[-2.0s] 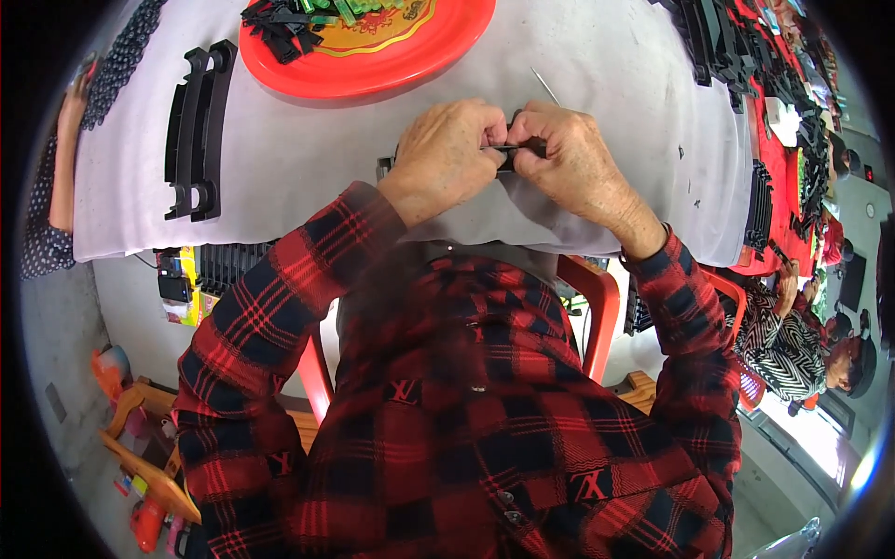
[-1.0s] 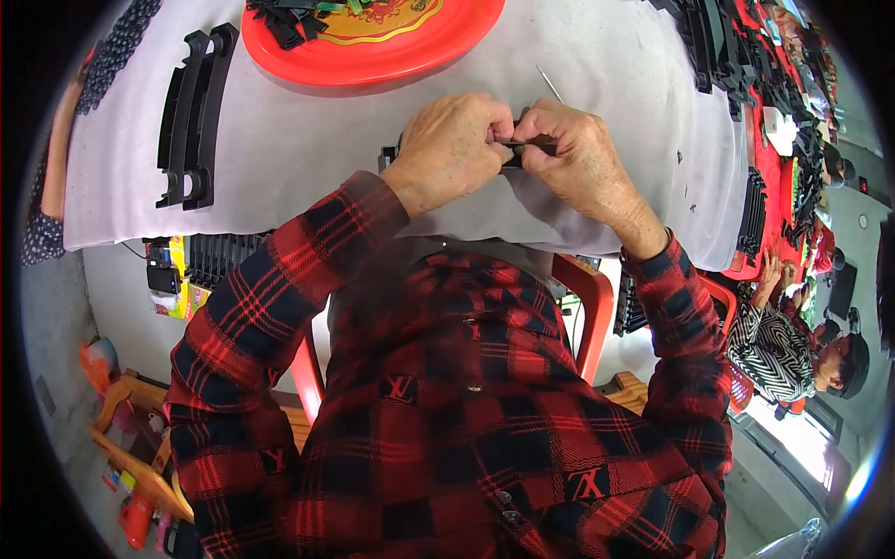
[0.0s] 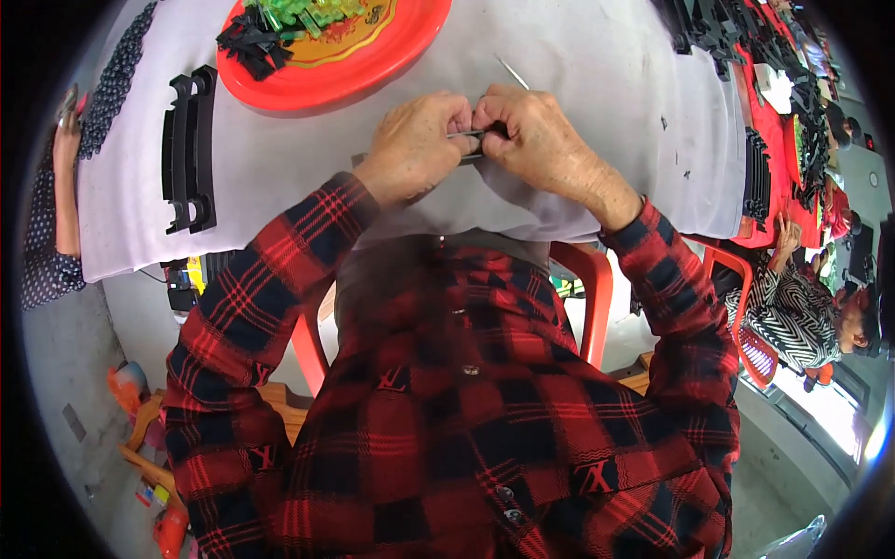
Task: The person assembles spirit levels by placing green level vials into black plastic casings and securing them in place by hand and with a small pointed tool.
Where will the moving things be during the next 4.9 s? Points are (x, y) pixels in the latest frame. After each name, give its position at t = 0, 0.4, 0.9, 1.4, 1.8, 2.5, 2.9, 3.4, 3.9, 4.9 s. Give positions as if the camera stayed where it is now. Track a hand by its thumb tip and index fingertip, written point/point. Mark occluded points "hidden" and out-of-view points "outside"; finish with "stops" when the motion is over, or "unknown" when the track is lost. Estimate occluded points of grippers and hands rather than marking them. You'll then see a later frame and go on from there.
yellow-handled awl: (519, 78) (519, 78) (533, 96) (590, 124) (556, 166) (534, 164) (533, 158) (527, 159) (522, 156) (565, 92)
right hand: (492, 135)/(484, 125) (494, 132)/(483, 123) (557, 124)/(567, 120) (622, 140)/(608, 127) (560, 173)/(567, 177) (547, 164)/(556, 173) (541, 162)/(552, 170) (534, 163)/(543, 169) (525, 160)/(545, 168) (569, 96)/(583, 113)

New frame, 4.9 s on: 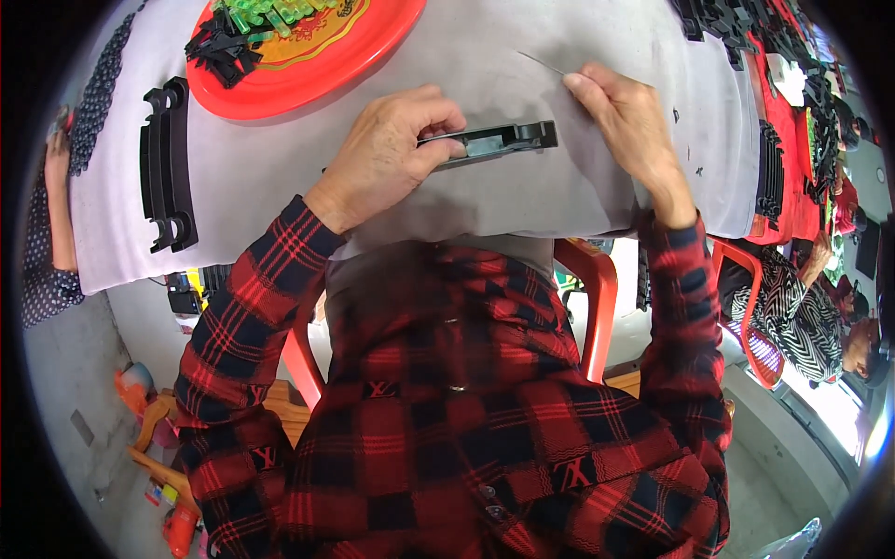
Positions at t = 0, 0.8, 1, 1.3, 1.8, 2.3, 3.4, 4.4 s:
yellow-handled awl: (565, 75) (500, 65) stops
right hand: (570, 80)/(586, 98) (484, 135)/(483, 126) (483, 136)/(487, 130) (479, 141)/(477, 132) (481, 134)/(473, 123) (483, 131)/(480, 125) (490, 139)/(486, 131) (479, 144)/(490, 137)

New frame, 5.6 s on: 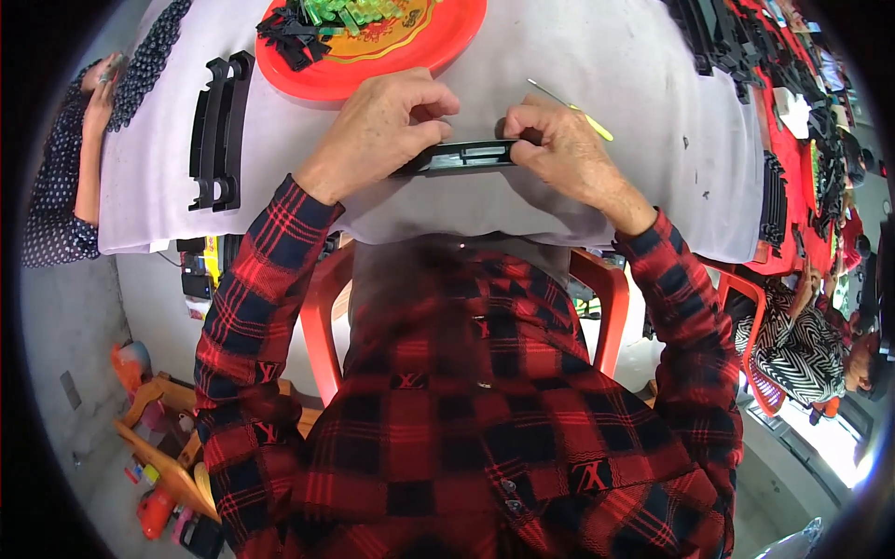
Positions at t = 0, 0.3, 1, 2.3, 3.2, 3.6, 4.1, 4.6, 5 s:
left hand: (441, 125)/(445, 111) (444, 130)/(448, 117) (445, 153)/(452, 141) (442, 157)/(435, 145) (439, 158)/(449, 142) (441, 158)/(452, 142) (446, 156)/(451, 143) stops

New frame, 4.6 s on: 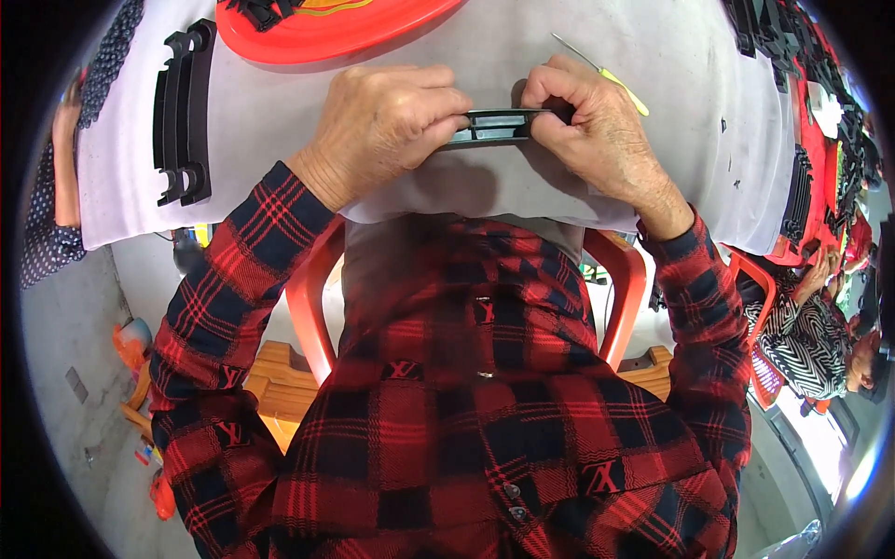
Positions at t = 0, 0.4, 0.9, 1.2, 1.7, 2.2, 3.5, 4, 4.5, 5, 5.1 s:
black plastic spirit level casing: (478, 129) (482, 128) (486, 134) (488, 133) (486, 135) (485, 132) (503, 131) (511, 130) stops
left hand: (457, 118)/(454, 112) (457, 120)/(460, 106) (463, 127)/(468, 115) (462, 126)/(470, 116) (466, 127)/(473, 115) (471, 127)/(477, 112) (505, 118)/(513, 106) (511, 116)/(513, 103) (515, 117)/(511, 106) stops
right hand: (539, 118)/(540, 113) (542, 118)/(541, 113) (546, 124)/(546, 117) (544, 124)/(544, 119) (521, 126)/(538, 118) (502, 126)/(543, 120) (522, 123)/(543, 116) (543, 119)/(538, 110) stops

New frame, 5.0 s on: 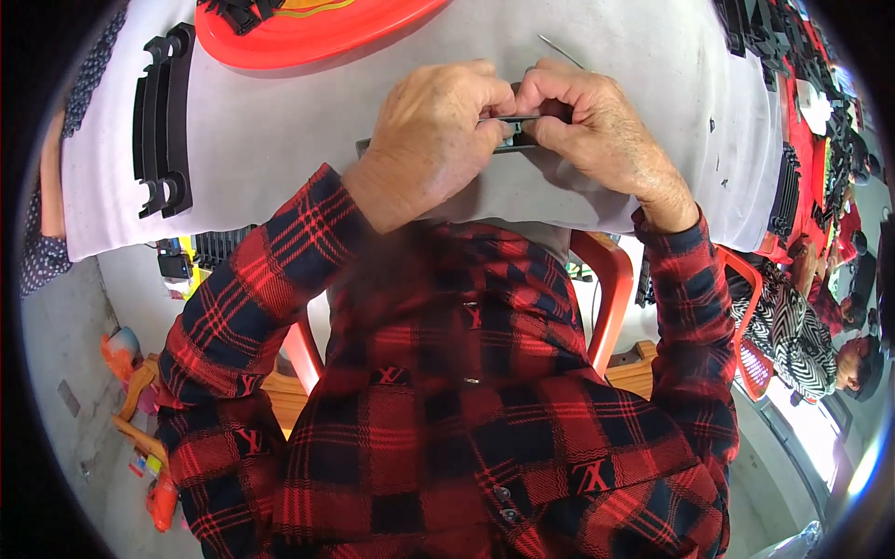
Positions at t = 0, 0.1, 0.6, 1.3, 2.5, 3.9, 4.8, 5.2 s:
yellow-handled awl: (578, 63) (578, 63) (578, 63) (586, 55) (596, 68) stops
right hand: (533, 124)/(525, 115) (534, 125)/(526, 116) (531, 123)/(521, 115) (593, 64)/(590, 54) (540, 123)/(532, 114) (522, 125)/(524, 116) stops

